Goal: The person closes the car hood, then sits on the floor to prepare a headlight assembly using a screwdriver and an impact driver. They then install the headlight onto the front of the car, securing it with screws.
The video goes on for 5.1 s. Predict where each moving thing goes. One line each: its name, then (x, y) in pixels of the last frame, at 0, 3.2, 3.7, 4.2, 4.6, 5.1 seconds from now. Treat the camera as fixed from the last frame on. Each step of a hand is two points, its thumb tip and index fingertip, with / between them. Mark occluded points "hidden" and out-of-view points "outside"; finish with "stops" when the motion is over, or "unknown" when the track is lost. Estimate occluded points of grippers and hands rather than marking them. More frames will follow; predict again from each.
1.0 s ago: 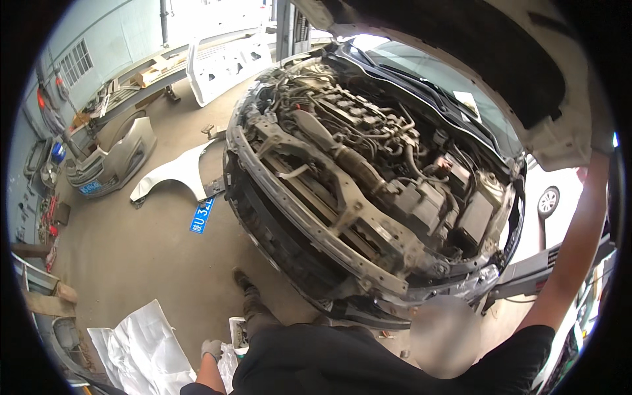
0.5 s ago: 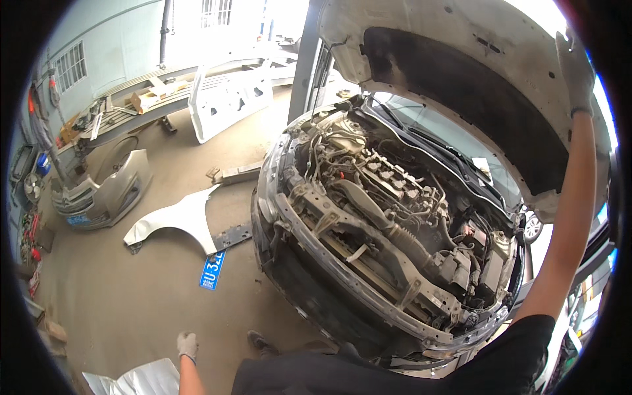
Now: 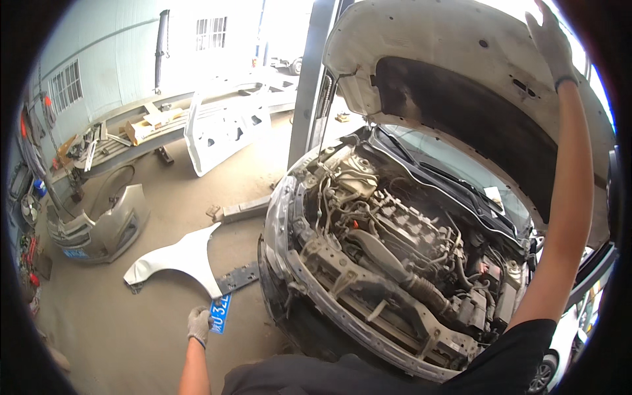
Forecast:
white car hood: (464, 89) (418, 125) (390, 159) (362, 192) (375, 221) (364, 213)
left hand: (207, 312)/(207, 308) (335, 247)/(344, 241) (320, 107)/(350, 112) (299, 230)/(304, 238) (304, 263)/(307, 270) (315, 241)/(310, 251)
right hand: (524, 16)/(533, 3) (474, 136)/(489, 129) unknown

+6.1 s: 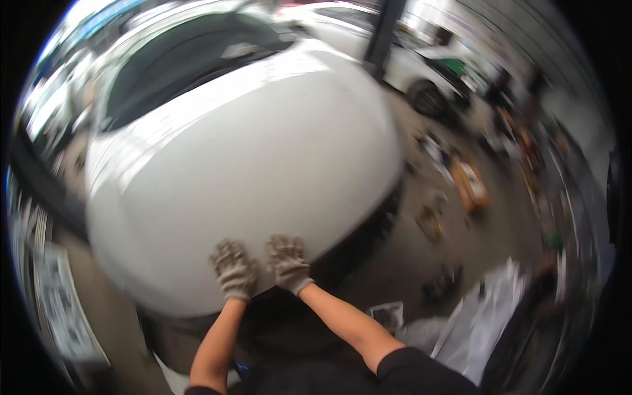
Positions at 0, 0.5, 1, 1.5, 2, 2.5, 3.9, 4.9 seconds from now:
white car hood: (247, 173) (300, 150) (311, 139) (320, 129) (337, 132) (336, 129) (211, 205) (195, 218)
left hand: (256, 259)/(238, 239) (324, 238)/(315, 213) (329, 239)/(322, 210) (332, 224)/(320, 198) (334, 214)/(319, 191) (334, 214)/(320, 191) (203, 266)/(182, 273) (201, 269)/(183, 277)
right hand: (270, 260)/(271, 238) (321, 212)/(332, 190) (355, 172)/(362, 158) (353, 170)/(359, 157) (358, 173)/(361, 158) (360, 172)/(362, 158) (348, 183)/(356, 168) (324, 192)/(334, 178)

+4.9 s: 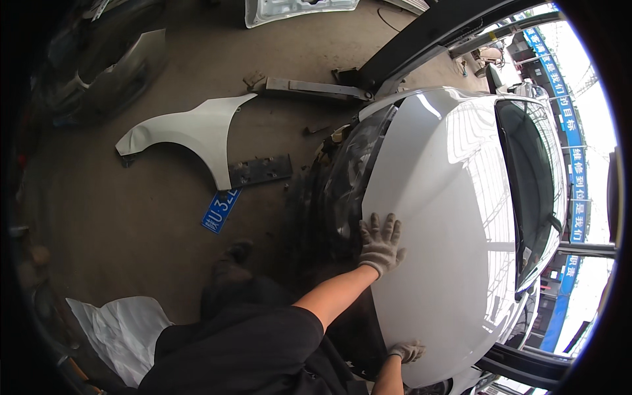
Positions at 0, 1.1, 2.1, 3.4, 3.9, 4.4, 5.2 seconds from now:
white car hood: (434, 237) (451, 231) (452, 237) (447, 235) (445, 244) (451, 241) (448, 236)
left hand: (404, 249)/(397, 221) (407, 253)/(406, 227) (393, 203)/(372, 184) (386, 204)/(366, 186) (378, 239)/(371, 234) (382, 243)/(375, 238) (398, 258)/(391, 267)
right hand: (416, 341)/(423, 348) (424, 290)/(438, 294) (421, 294)/(431, 296) (421, 292)/(431, 294) (399, 329)/(385, 318) (405, 327)/(400, 318) (400, 321)/(394, 329)

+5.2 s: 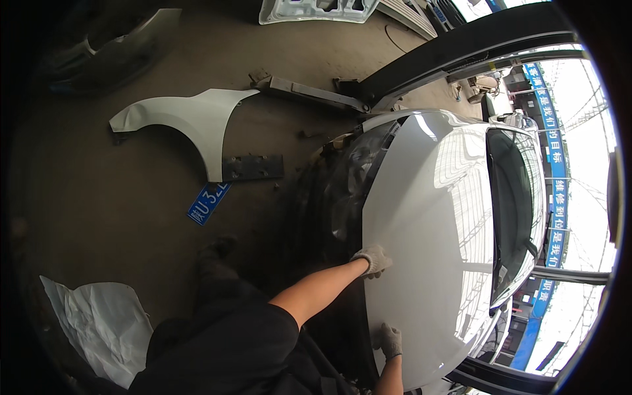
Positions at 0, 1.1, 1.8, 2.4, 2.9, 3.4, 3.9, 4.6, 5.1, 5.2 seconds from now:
white car hood: (430, 247) (432, 266) (438, 307) (434, 350) (452, 282) stops
left hand: (389, 261)/(381, 270) (385, 267)/(377, 273) (379, 276)/(371, 264) (385, 353)/(380, 351) (390, 334)/(384, 331) (401, 343)/(395, 343) (366, 392)/(363, 390) outside (328, 386)/(327, 377) (328, 379)/(326, 372)
right hand: (383, 323)/(378, 331) (377, 328)/(370, 335) (290, 330)/(286, 327) (223, 370)/(218, 366) (233, 380)/(226, 375) (217, 381)/(211, 375) outside/(237, 392) (228, 393)/(222, 386) outside outside

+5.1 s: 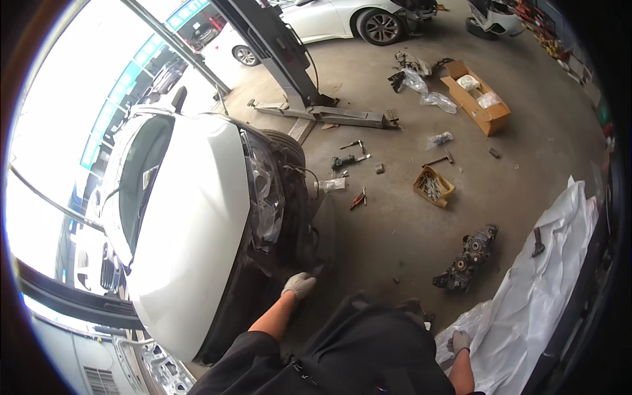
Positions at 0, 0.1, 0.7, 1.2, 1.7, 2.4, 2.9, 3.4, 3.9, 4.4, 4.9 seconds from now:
headlight assembly: (468, 259) (468, 259) (468, 259) (468, 259) (475, 259) (441, 234) (433, 234) (436, 238) (433, 233) (434, 234) (431, 226)
left hand: (314, 281)/(313, 282) (306, 289)/(304, 291) (333, 279)/(333, 277) (374, 286)/(372, 286) (410, 255)/(410, 255) (414, 252)/(414, 248) (412, 250)/(406, 240) (408, 247)/(401, 231) (406, 233)/(397, 223) (406, 233)/(397, 221) (402, 244)/(401, 244)
right hand: (455, 332)/(453, 334) (460, 325)/(459, 328) (443, 326)/(440, 333) (450, 304)/(448, 308) (485, 272)/(487, 272) (427, 239)/(431, 238) (436, 250)/(440, 253) (421, 261)/(421, 259) (421, 318)/(423, 319) (399, 344)/(400, 346) (400, 339)/(398, 342)

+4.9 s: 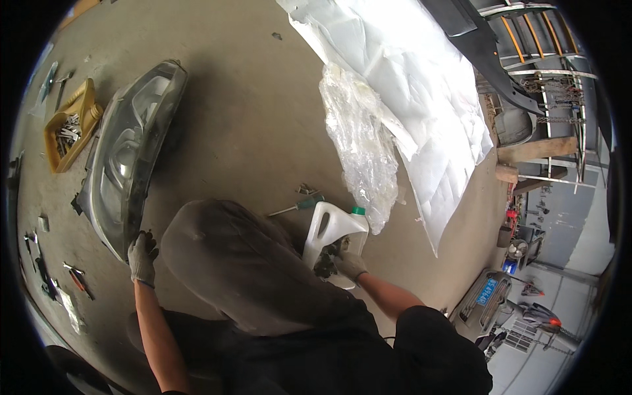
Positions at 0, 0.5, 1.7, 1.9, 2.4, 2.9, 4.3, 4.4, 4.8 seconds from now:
headlight assembly: (128, 153) (138, 156) (138, 156) (138, 156) (138, 156) (138, 156) (141, 151) (139, 147) (139, 141)
green-handled screwdriver: (299, 205) hidden (139, 202) (142, 200) (142, 200) (136, 210) (333, 123) (322, 105) (308, 109)
left hand: (143, 233)/(146, 230) (158, 226)/(158, 217) (153, 204)/(154, 205) (154, 208)/(153, 205) (162, 215)/(157, 212) (149, 217)/(152, 213) (114, 206)/(98, 219) (112, 205)/(97, 220) (127, 185)/(90, 186)
right hand: (334, 258)/(338, 257) (310, 205)/(313, 190) (135, 204)/(139, 187) (136, 201)/(141, 186) (137, 200)/(140, 189) (125, 202)/(140, 187) (322, 114)/(331, 128) (319, 113)/(325, 121) (295, 30)/(307, 27)

